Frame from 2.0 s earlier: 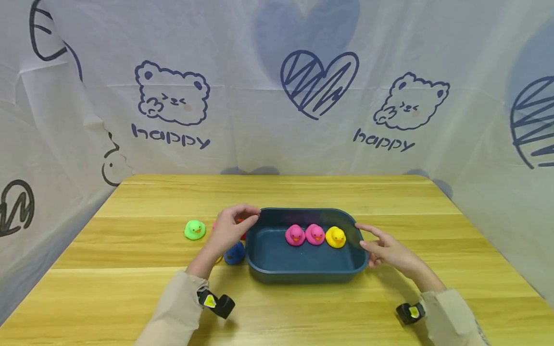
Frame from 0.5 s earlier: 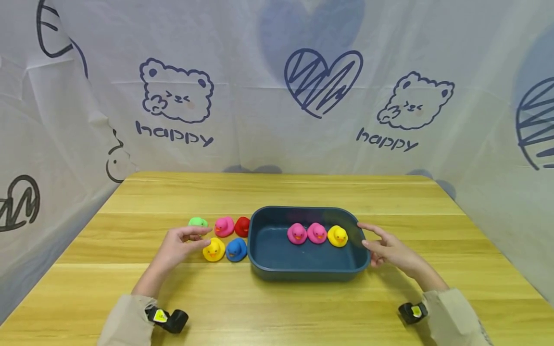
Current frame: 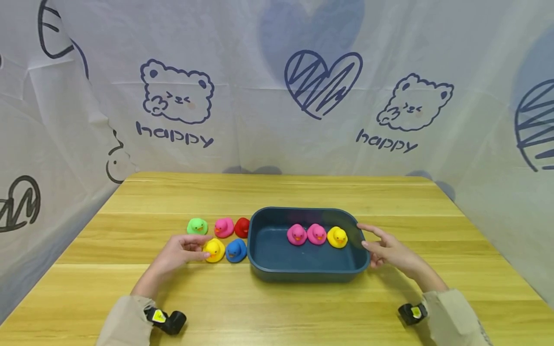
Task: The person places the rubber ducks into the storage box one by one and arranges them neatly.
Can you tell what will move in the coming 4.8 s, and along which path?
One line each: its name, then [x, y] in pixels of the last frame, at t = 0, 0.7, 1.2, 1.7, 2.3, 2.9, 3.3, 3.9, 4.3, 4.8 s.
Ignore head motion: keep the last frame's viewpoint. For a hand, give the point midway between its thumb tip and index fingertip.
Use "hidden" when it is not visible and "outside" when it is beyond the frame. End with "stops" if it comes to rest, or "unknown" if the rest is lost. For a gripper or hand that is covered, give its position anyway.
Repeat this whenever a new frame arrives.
yellow rubber duck: [214, 251] [213, 251] [214, 243] [218, 230] [241, 215] [270, 213] [279, 213] [278, 225] [280, 232] [277, 232]
left hand: [213, 243] [215, 243] [215, 237] [220, 226] [243, 211] [268, 210] [277, 210] [276, 221] [279, 228] [281, 226]

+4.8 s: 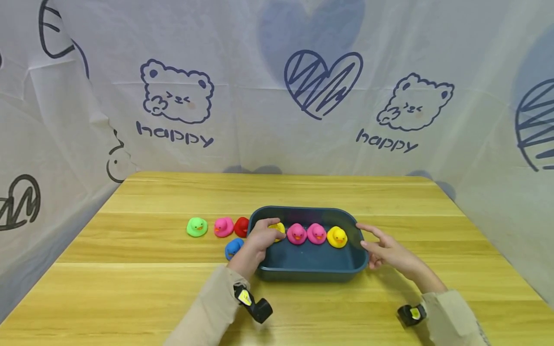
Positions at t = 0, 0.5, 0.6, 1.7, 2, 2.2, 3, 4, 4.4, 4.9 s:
blue rubber duck: [233, 249] [233, 249] [233, 249] [233, 249] [233, 249] [233, 249] [234, 249] [235, 249] [230, 240] [230, 229]
left hand: [280, 226] [283, 216] [284, 215] [249, 217] [241, 223] [236, 227] [235, 242] [236, 245] [232, 238] [232, 227]

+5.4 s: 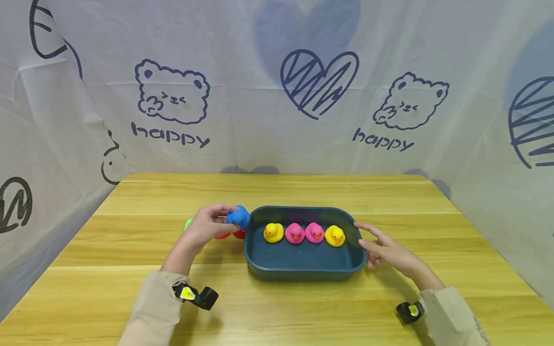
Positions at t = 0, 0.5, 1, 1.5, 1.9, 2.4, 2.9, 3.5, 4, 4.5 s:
blue rubber duck: [238, 218] [264, 216] [288, 220] [308, 227] [324, 238] [334, 247] [343, 260] stops
left hand: [239, 217] [263, 215] [286, 221] [306, 226] [320, 234] [329, 240] [334, 254] [329, 253] [324, 242] [315, 237]

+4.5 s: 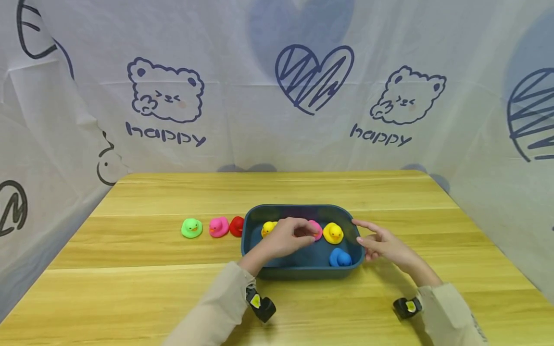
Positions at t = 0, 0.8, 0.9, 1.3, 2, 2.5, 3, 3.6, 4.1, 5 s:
left hand: [312, 234] [272, 218] [266, 216] [237, 206] [202, 204] [191, 210] [192, 217] [193, 219] [193, 219] [195, 214]

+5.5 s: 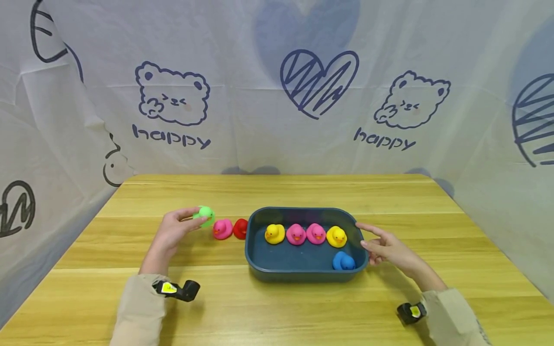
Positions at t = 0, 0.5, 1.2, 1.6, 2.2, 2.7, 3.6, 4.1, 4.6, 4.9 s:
green rubber duck: [204, 216] [215, 212] [238, 206] [255, 208] [276, 209] [297, 222] [317, 246] [321, 262] stops
left hand: [206, 211] [215, 208] [239, 204] [253, 207] [274, 209] [295, 220] [315, 243] [315, 257] [309, 259] [308, 257]

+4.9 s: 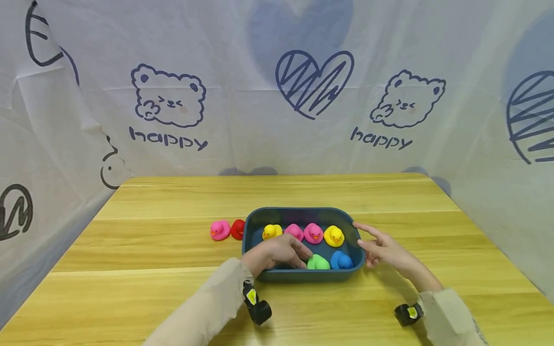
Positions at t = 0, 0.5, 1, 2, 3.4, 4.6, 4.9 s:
pink rubber duck: [220, 230] [220, 230] [220, 230] [220, 230] [220, 230] [219, 225] [214, 219]
left hand: [306, 257] [304, 243] [287, 227] [241, 210] [218, 220] stops

